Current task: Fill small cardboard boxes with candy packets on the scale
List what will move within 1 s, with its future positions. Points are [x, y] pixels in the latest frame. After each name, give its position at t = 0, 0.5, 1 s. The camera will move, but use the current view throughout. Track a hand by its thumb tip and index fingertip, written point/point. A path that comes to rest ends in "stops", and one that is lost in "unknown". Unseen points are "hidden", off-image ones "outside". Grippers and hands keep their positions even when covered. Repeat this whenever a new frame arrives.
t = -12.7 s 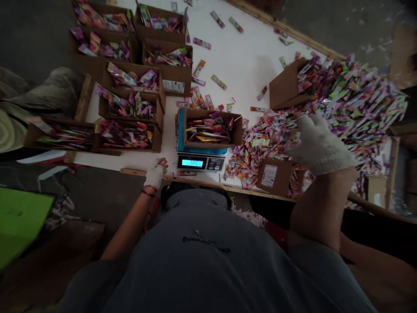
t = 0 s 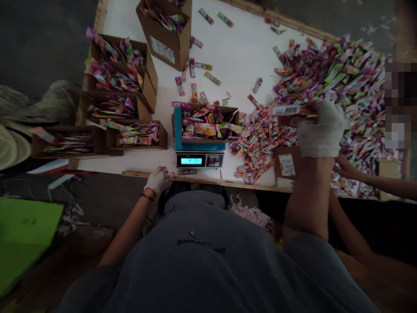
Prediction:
few candy packets: [292, 110] [247, 124] [214, 126]
right hand: [294, 122]/[299, 106] [252, 130]/[250, 132] [211, 131]/[212, 126]

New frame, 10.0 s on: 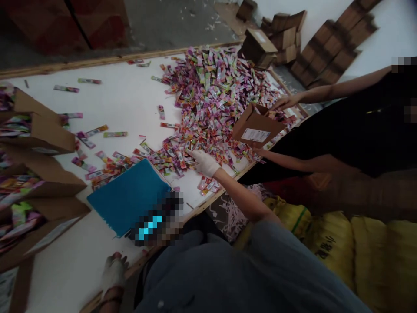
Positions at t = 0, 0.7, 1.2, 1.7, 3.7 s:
small cardboard box with white label: [258, 127] [242, 157] [234, 166] [179, 167] [129, 210]
left hand: [123, 249]/[117, 255] [119, 245]/[112, 246] [114, 241]/[111, 240] [127, 221]/[124, 212] [104, 238]/[109, 238]
right hand: [196, 162]/[191, 155] [239, 158]/[235, 153] [233, 162]/[230, 160] [189, 182]/[183, 183] [208, 190]/[207, 186]

